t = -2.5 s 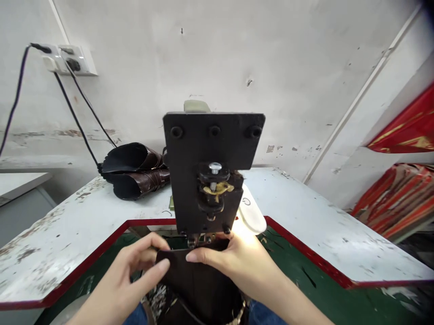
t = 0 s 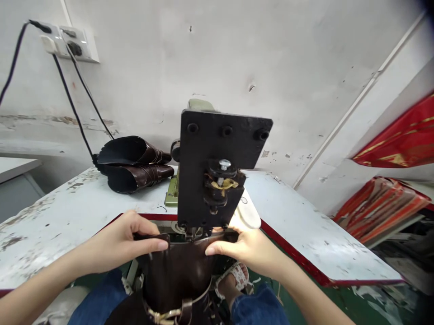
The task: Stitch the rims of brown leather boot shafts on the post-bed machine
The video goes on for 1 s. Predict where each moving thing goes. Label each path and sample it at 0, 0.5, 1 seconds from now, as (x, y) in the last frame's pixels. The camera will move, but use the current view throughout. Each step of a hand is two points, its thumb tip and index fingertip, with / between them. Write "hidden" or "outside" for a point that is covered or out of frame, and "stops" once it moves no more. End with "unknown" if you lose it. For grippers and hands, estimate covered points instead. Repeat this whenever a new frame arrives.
brown leather boot shaft: (178, 278) (185, 284) (165, 287)
left hand: (170, 240)/(142, 257) (199, 253)/(182, 274) (166, 255)/(145, 279)
right hand: (206, 247)/(210, 240) (193, 249)/(198, 233) (185, 259)/(203, 269)

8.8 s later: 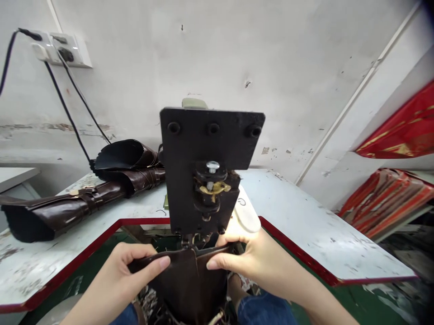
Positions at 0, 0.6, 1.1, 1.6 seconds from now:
brown leather boot shaft: (190, 284) (214, 270) (199, 285) (166, 292)
left hand: (168, 256)/(160, 270) (193, 257)/(164, 285) (186, 252)/(168, 283) (149, 255)/(126, 280)
right hand: (207, 260)/(215, 260) (207, 241)/(220, 246) (214, 245)/(222, 235) (194, 256)/(203, 246)

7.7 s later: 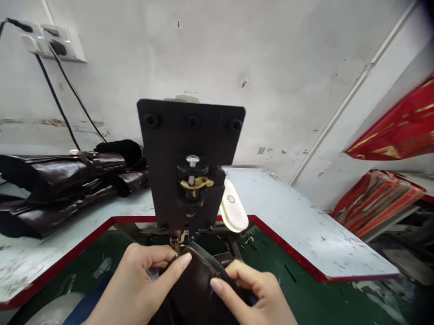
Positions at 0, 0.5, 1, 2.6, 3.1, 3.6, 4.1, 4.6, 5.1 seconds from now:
brown leather boot shaft: (193, 289) (191, 282) (181, 284) (206, 267) (189, 280) (156, 287) (162, 291) (147, 314) outside
left hand: (193, 255)/(184, 285) (180, 252)/(165, 286) (151, 252)/(147, 271) (183, 254)/(177, 286) (171, 251)/(152, 278) unknown
right hand: (213, 276)/(225, 299) (207, 259)/(216, 275) (174, 249)/(180, 236) (192, 242)/(207, 236) (204, 248)/(206, 230) (185, 253)/(192, 244) (183, 257)/(193, 254) (168, 282)/(181, 288) (214, 278)/(206, 275)

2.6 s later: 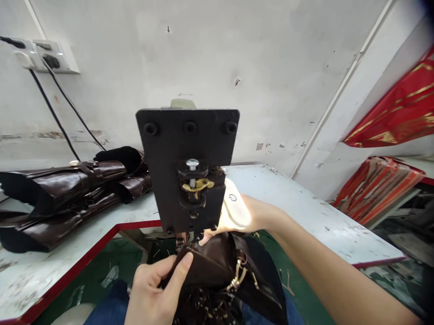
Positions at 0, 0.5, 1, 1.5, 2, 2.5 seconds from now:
brown leather boot shaft: (214, 266) (198, 281) (165, 291) (171, 294) (157, 321) outside
left hand: (190, 256)/(187, 288) (178, 254)/(162, 282) unknown
right hand: (199, 243)/(213, 235) (210, 247)/(211, 230) (193, 254)/(199, 245) (191, 258)/(201, 255) (178, 284)/(191, 290) (222, 277)/(214, 275)

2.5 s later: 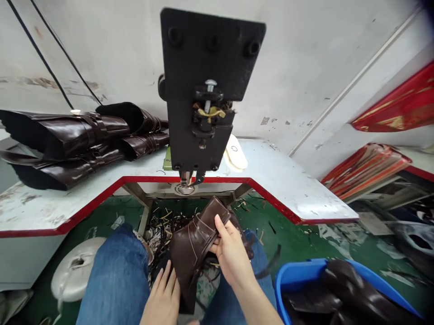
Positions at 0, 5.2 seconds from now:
left hand: (187, 315)/(185, 276) (202, 226)/(205, 231)
right hand: (215, 213)/(208, 214) (220, 237)/(217, 233)

